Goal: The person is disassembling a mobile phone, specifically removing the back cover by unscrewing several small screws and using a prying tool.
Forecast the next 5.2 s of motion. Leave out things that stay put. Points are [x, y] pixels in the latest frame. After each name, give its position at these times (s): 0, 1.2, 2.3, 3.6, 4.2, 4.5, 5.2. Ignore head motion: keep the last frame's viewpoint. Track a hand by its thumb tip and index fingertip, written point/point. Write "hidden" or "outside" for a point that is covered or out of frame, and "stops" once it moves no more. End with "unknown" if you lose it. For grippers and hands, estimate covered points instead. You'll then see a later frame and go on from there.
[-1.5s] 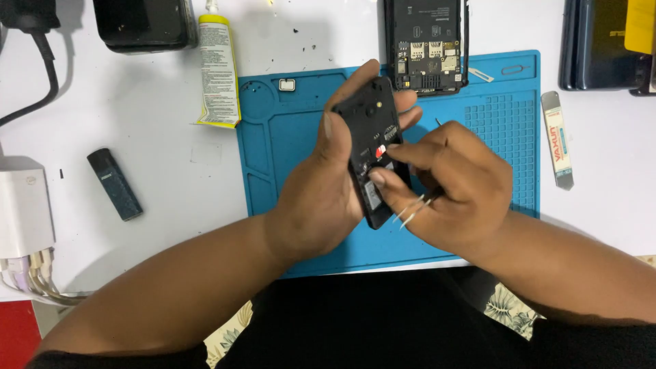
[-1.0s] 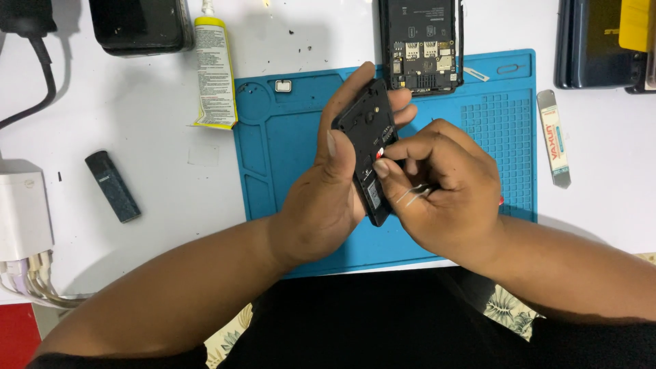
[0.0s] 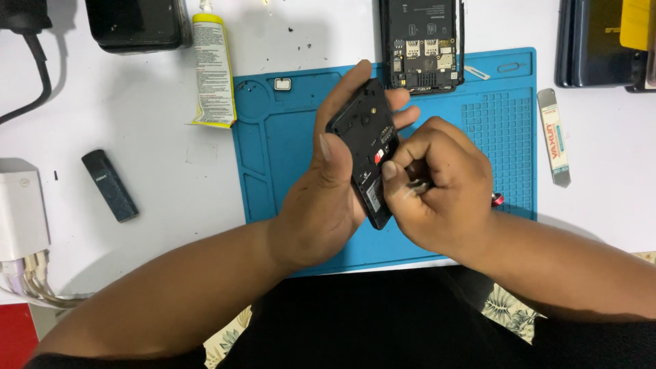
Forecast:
black smartphone with open back and white label: [367, 152] [366, 144] [303, 109] [347, 143] [498, 110] [467, 134] [412, 161]
small red and white card: [378, 157] [378, 150] hidden hidden [374, 136] [374, 136] hidden
curved metal tweezers: [418, 186] [400, 180] [433, 172] [474, 122] [456, 122] stops
black back cover with battery on it: hidden hidden [381, 178] [381, 178] [381, 178] [385, 168] [364, 175]
left hand: [324, 147]/[368, 76] [328, 136]/[366, 73] [216, 72]/[295, 47] [311, 84]/[381, 73] [417, 225]/[414, 126] [401, 219]/[402, 127] [368, 226]/[376, 107]
right hand: [393, 160]/[400, 173] [390, 169]/[393, 165] [444, 181]/[439, 170] [486, 136]/[508, 112] [518, 115]/[527, 66] [490, 137]/[495, 90] [429, 162]/[427, 114]

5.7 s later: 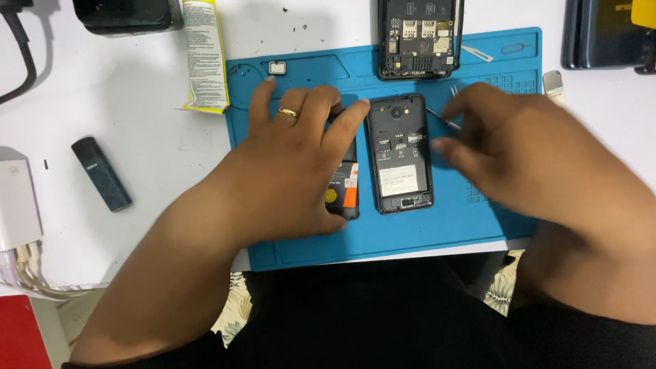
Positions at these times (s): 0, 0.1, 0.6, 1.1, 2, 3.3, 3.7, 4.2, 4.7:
black smartphone with open back and white label: [399, 154] [399, 154] [402, 155] [398, 166] stops
silver screwdriver with red cap: [451, 124] [451, 124] [471, 131] [521, 70] [570, 83] [499, 75] [469, 94] hidden hidden
black back cover with battery on it: [344, 167] [345, 166] [359, 177] stops
left hand: [345, 228]/[360, 104] [354, 237]/[361, 104] [382, 198]/[380, 102] [388, 209]/[371, 118] [383, 192]/[386, 116] [384, 180]/[384, 116] stops
right hand: [443, 149]/[451, 117] [463, 158]/[500, 153] [484, 139]/[501, 140] [520, 88]/[522, 71] [490, 125]/[593, 55] [467, 95]/[511, 32] [427, 120]/[454, 87] [441, 121]/[441, 102] [432, 125]/[446, 105]

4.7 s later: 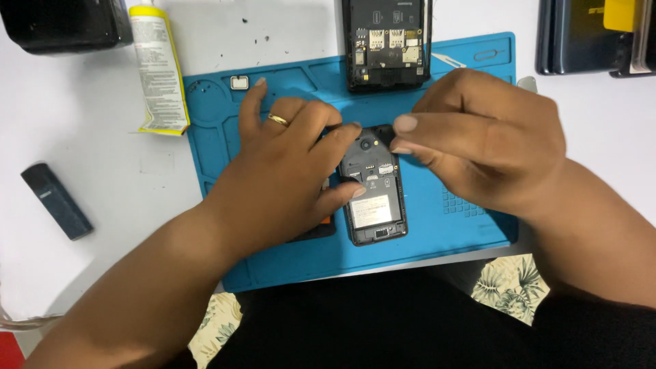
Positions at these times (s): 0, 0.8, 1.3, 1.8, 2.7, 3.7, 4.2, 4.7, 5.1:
silver screwdriver with red cap: hidden hidden [462, 120] hidden hidden hidden [461, 86] [405, 134] [456, 92]
right hand: [396, 145]/[405, 127] [418, 144]/[411, 146] [415, 144]/[414, 134] [432, 124]/[416, 125] [440, 131]/[422, 110] [420, 146]/[413, 139] [446, 106]/[477, 8] [404, 148]/[406, 132] [441, 108]/[449, 97]

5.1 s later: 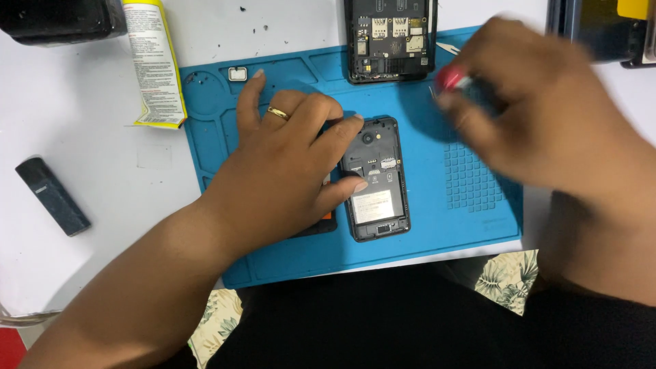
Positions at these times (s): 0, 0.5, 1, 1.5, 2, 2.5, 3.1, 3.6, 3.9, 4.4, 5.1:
silver screwdriver with red cap: [461, 82] [520, 46] [491, 59] [475, 72] [415, 149] [429, 125] [416, 127] [482, 67] [480, 69] [476, 79] [439, 142]
small rectangular phone speaker: [238, 74] [238, 74] [238, 70] [283, 79] [375, 130] [379, 131] [377, 137] [435, 79] [432, 77] [421, 94] [398, 133]
left hand: [356, 190]/[354, 124] [354, 177]/[345, 114] [238, 78]/[236, 59] [267, 69]/[276, 80] [359, 138]/[370, 138] [364, 144]/[368, 141] [357, 138]/[360, 146] [350, 15]/[344, 46] [338, 5]/[356, 15] [394, 87]/[390, 83] [389, 141]/[376, 161]
right hand: [444, 99]/[454, 87] [493, 49]/[514, 46] [460, 66]/[489, 56] [437, 80]/[466, 83] [365, 142]/[387, 126] [390, 142]/[380, 114] [378, 146]/[378, 150] [454, 76]/[454, 99] [449, 73]/[454, 92] [437, 90]/[432, 109] [409, 149]/[396, 117]

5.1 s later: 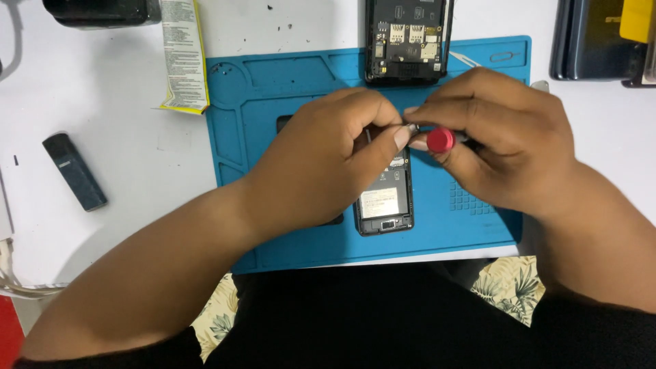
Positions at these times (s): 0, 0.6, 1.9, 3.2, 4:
silver screwdriver with red cap: [451, 138] [452, 106] [430, 106] hidden hidden
small rectangular phone speaker: [412, 129] [412, 107] [325, 111] stops
left hand: [405, 135]/[391, 154] [372, 104]/[360, 112] [324, 126]/[321, 110] [328, 131]/[325, 112] [324, 128]/[325, 107]
right hand: [422, 144]/[411, 114] [415, 117]/[418, 102] [402, 123]/[498, 24] [342, 128]/[333, 116] [381, 124]/[338, 126]

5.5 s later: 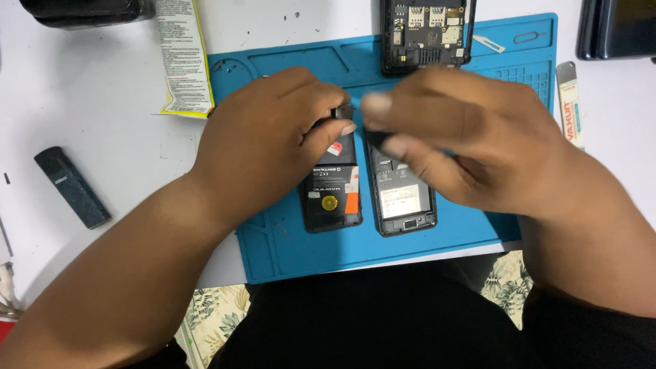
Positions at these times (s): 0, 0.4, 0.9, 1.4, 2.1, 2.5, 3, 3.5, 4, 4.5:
silver screwdriver with red cap: hidden hidden hidden [437, 131] [434, 144] [432, 152] [465, 89] [452, 79] [501, 59] [432, 149]
left hand: [344, 126]/[336, 109] [345, 125]/[342, 110] [337, 125]/[344, 107] [338, 124]/[340, 110] [338, 123]/[340, 107] [339, 124]/[338, 111] [341, 125]/[339, 107] [350, 132]/[349, 109] [341, 125]/[345, 110] [346, 128]/[349, 115]
right hand: [391, 148]/[378, 110] [402, 141]/[373, 124] [384, 141]/[371, 141] [397, 141]/[375, 147] [388, 171]/[381, 146] [397, 165]/[397, 117] [432, 112]/outside [424, 92]/outside [467, 77]/outside [416, 180]/[418, 125]

